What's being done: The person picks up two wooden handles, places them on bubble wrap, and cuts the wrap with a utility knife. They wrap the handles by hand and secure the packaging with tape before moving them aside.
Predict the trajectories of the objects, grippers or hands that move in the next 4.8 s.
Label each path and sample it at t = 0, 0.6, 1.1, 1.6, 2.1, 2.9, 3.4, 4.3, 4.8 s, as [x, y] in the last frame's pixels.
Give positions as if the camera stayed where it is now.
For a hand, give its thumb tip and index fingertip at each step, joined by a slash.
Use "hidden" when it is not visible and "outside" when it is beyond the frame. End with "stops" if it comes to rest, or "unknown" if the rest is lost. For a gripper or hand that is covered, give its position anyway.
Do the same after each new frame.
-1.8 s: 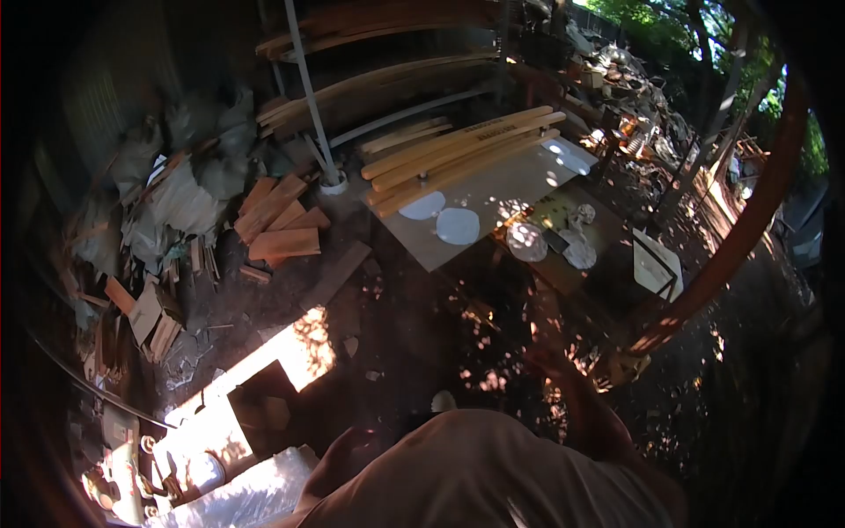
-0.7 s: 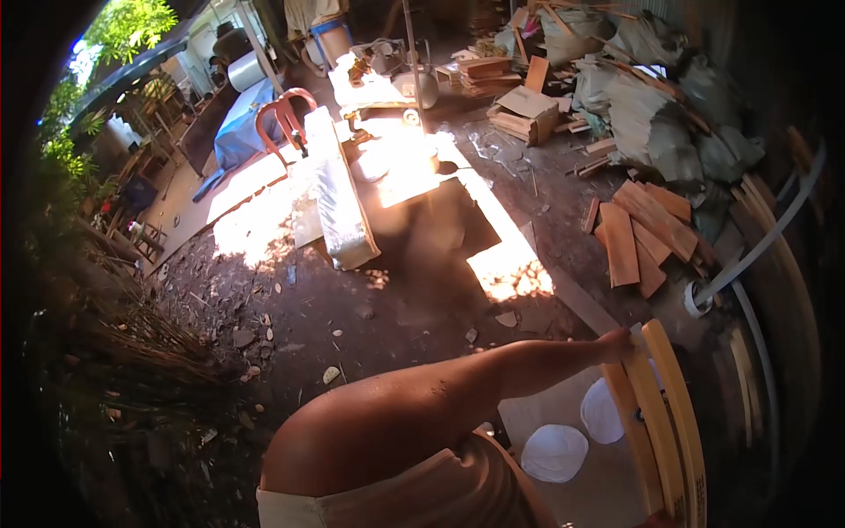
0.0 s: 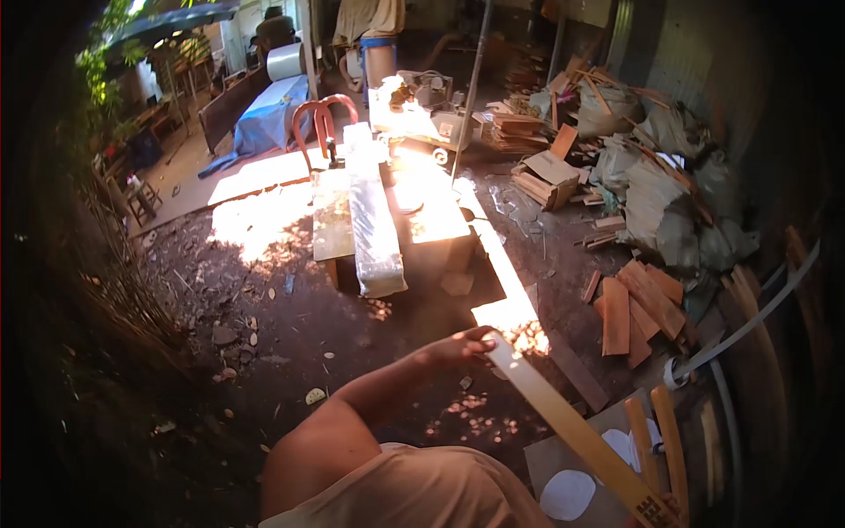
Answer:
wooden double-bar door handle: [581, 436] [270, 269] [249, 163] [202, 129] [191, 94] [205, 92] [191, 91] stops
left hand: [496, 344]/[502, 340] [225, 353]/[217, 338] [192, 317]/[184, 315] [194, 213]/[191, 214] [205, 126]/[202, 125] [210, 107]/[212, 107] [198, 101]/[201, 99] [179, 93]/[179, 96] [179, 96]/[179, 97]
right hand: [666, 519]/[672, 504] [285, 259]/[295, 245] [216, 183]/[213, 185] [188, 139]/[188, 139] [189, 102]/[191, 92] [215, 97]/[212, 88] [207, 88]/[204, 84] [224, 83]/[220, 80] [222, 84]/[220, 82]

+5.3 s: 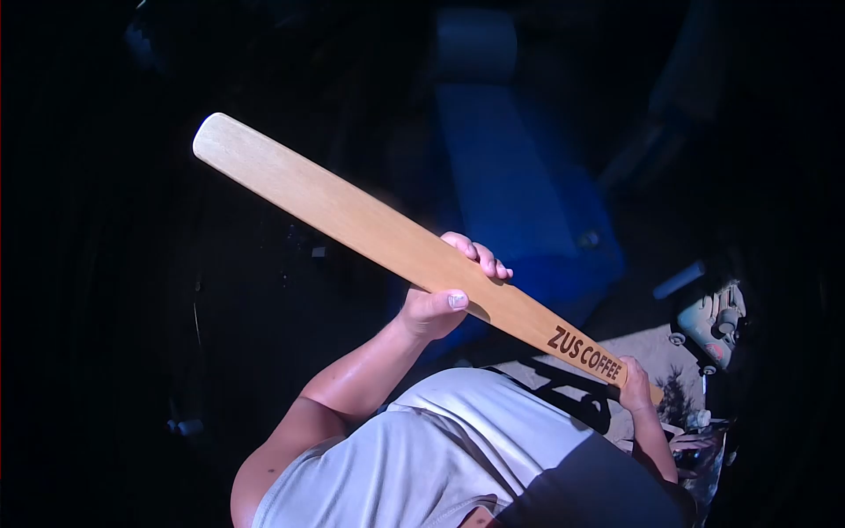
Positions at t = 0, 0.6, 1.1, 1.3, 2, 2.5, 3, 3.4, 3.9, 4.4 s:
wooden double-bar door handle: [508, 310] [519, 327] [500, 250] [504, 232] [476, 235] [456, 213] [447, 185] [459, 186] [467, 194] [459, 215]
left hand: [465, 294]/[474, 252] [511, 220]/[520, 211] [440, 106]/[453, 104] [428, 81]/[441, 78] [419, 53]/[422, 62] [428, 66]/[429, 70] [413, 65]/[416, 79] [449, 119]/[454, 128] [462, 139]/[461, 142] [465, 145]/[462, 151]
right hand: [613, 381]/[622, 359] [573, 442]/[585, 426] [528, 313]/[540, 304] [499, 232]/[512, 223] [482, 213]/[493, 200] [449, 131]/[461, 123] [456, 124]/[467, 117] [463, 113]/[474, 113] [493, 156]/[497, 154] [492, 170]/[496, 169]

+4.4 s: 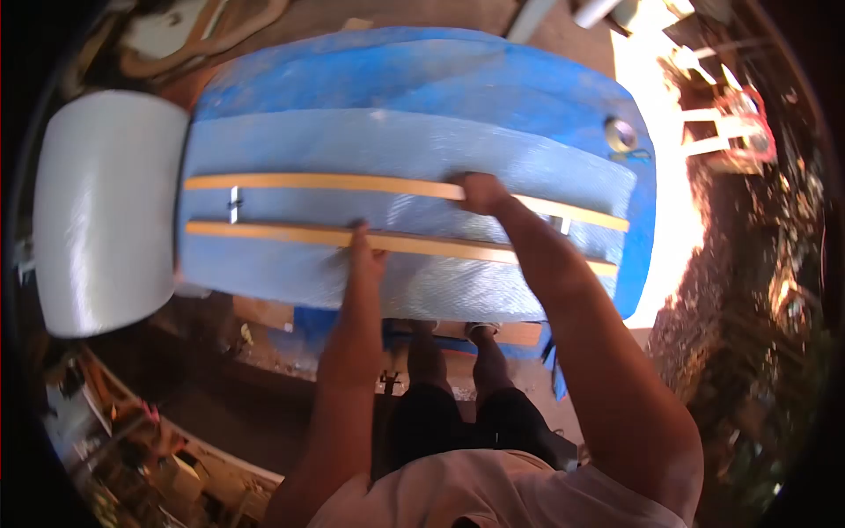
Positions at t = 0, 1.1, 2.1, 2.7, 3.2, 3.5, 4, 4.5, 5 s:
wooden double-bar door handle: [409, 215] [417, 217] [384, 207] [397, 187] stops
bubble wrap roll: [111, 211] [111, 211] [111, 211] [111, 211] [90, 208] [96, 199] [91, 203] [87, 206] [83, 209]
left hand: [364, 224]/[365, 225] [361, 222]/[369, 225] [324, 265]/[320, 285] [177, 361]/[169, 357] [94, 285]/[74, 263] [69, 270]/[53, 250] unknown
right hand: [456, 203]/[449, 190] [619, 260]/[620, 263] [553, 285]/[568, 257] [495, 339]/[501, 302] [433, 342]/[441, 303] [329, 347]/[337, 310] [299, 319]/[309, 292] [238, 294]/[248, 270] [155, 287]/[163, 267]

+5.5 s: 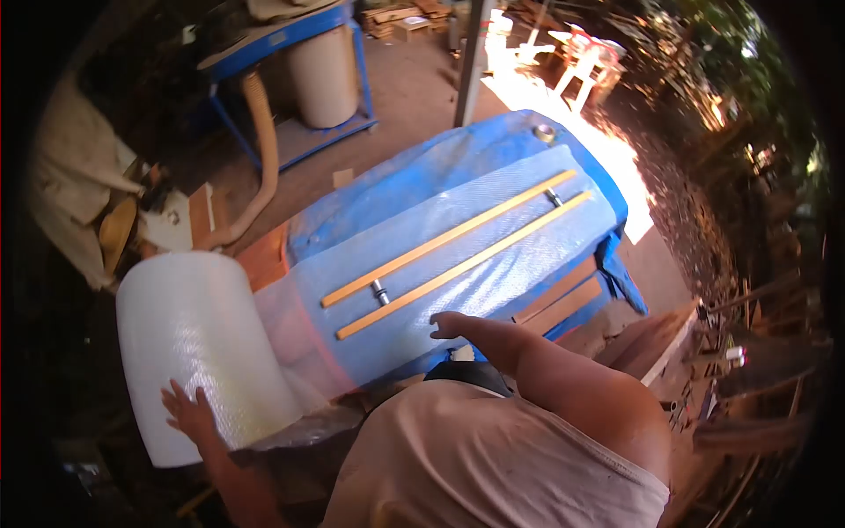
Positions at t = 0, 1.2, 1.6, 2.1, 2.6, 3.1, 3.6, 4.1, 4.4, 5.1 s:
wooden double-bar door handle: [462, 251] [462, 251] [462, 251] [488, 248] [494, 246] [505, 236] [504, 230] [501, 235] [428, 382] [428, 382]
bubble wrap roll: [201, 356] [216, 348] [216, 348] [216, 348] [216, 348] [216, 348] [446, 189] [409, 212] [196, 366] [196, 366]
blue utility knife: [557, 136] [557, 136] [557, 136] [557, 136] [558, 134] [579, 141] [596, 193] [594, 197] [613, 201] [610, 257]
left hand: [196, 395]/[169, 382] [399, 370]/[390, 355] [510, 248]/[501, 227] [526, 203]/[520, 192] [526, 203]/[521, 191] [528, 202]/[522, 190] [521, 203]/[520, 191] [516, 208]/[515, 196] [524, 245]/[520, 226] [493, 310]/[483, 299]
right hand: [431, 337]/[432, 323] [570, 308]/[577, 300] [583, 209]/[583, 208] [572, 157]/[570, 155] [556, 142]/[552, 137] [583, 144]/[581, 139] [587, 185]/[591, 186] [585, 187]/[590, 188] [607, 190]/[612, 183] [601, 250]/[596, 242]

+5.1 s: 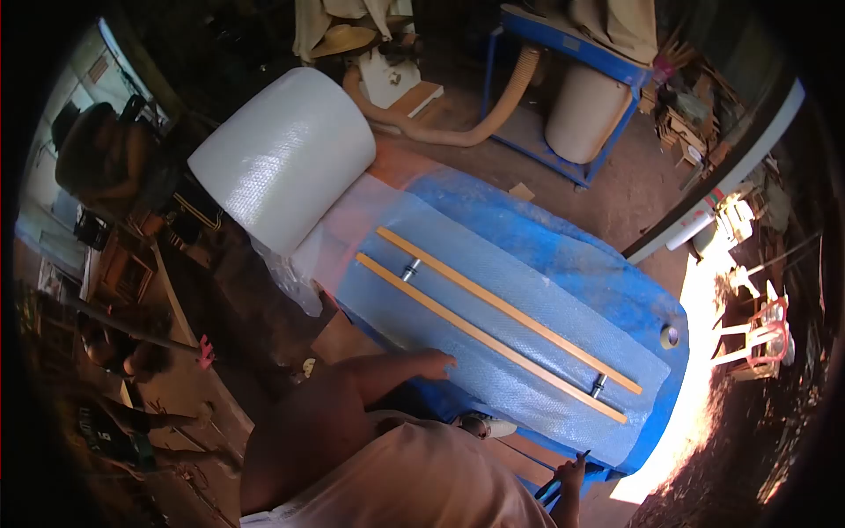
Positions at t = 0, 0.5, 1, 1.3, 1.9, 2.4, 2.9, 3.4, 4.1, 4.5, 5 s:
blue utility knife: [565, 475] [526, 387] hidden hidden hidden hidden [490, 370] [410, 379] [336, 318] [342, 287] [340, 266]
left hand: [445, 377]/[453, 363] [299, 357]/[299, 349] [299, 385]/[296, 378] [295, 387]/[293, 384] [300, 360]/[299, 356] [297, 391]/[294, 388] [301, 348]/[300, 338] [321, 297]/[326, 292] [349, 215]/[354, 208] [376, 216]/[376, 211] [381, 198]/[382, 192]
right hand: [568, 463]/[575, 453] [515, 401]/[522, 385] [448, 331]/[454, 324] [448, 328]/[454, 321] [425, 314]/[434, 307] [422, 320]/[431, 314] [479, 381]/[490, 378] [404, 371]/[421, 377] [336, 316]/[352, 316] [337, 287]/[347, 288] [329, 274]/[335, 277]

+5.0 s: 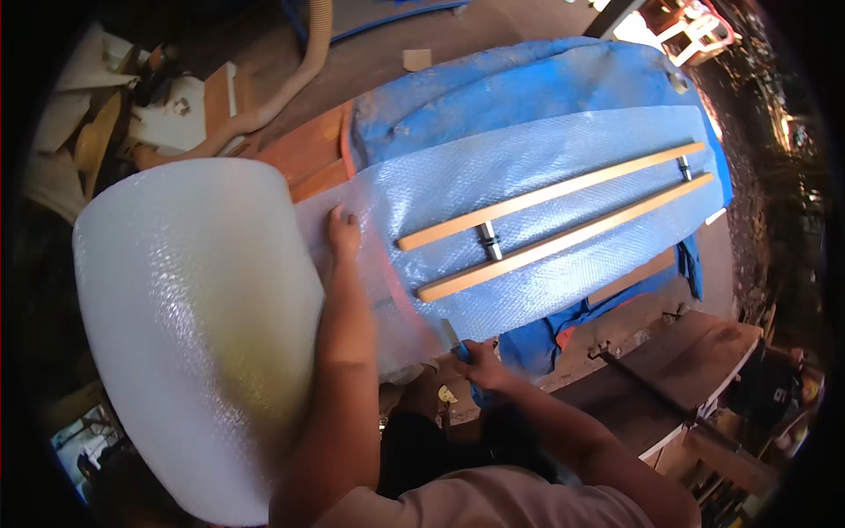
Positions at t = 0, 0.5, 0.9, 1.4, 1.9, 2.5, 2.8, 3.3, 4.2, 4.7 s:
bubble wrap roll: [201, 330] [245, 224] hidden hidden hidden [252, 258] [221, 264] [194, 284] [188, 310] [187, 309]
blue utility knife: [458, 346] [495, 303] [554, 357] [548, 424] [550, 402] [505, 424] [483, 413] [448, 380] [405, 313] [396, 311]
left hand: [349, 214]/[339, 205] [356, 230]/[329, 215] [396, 208]/[377, 196] [390, 206]/[380, 189] [342, 233]/[336, 221] [328, 269]/[325, 245] [310, 267]/[309, 243] [335, 252]/[318, 247] [348, 174]/[346, 165] [319, 199]/[317, 194]
right hand: [453, 365]/[456, 355] [498, 321]/[495, 307] [548, 377]/[549, 370] [538, 440]/[542, 433] [537, 419]/[539, 416] [492, 436]/[496, 435] [471, 426]/[477, 421] [441, 393]/[449, 386] [400, 328]/[407, 316] [393, 322]/[400, 309]

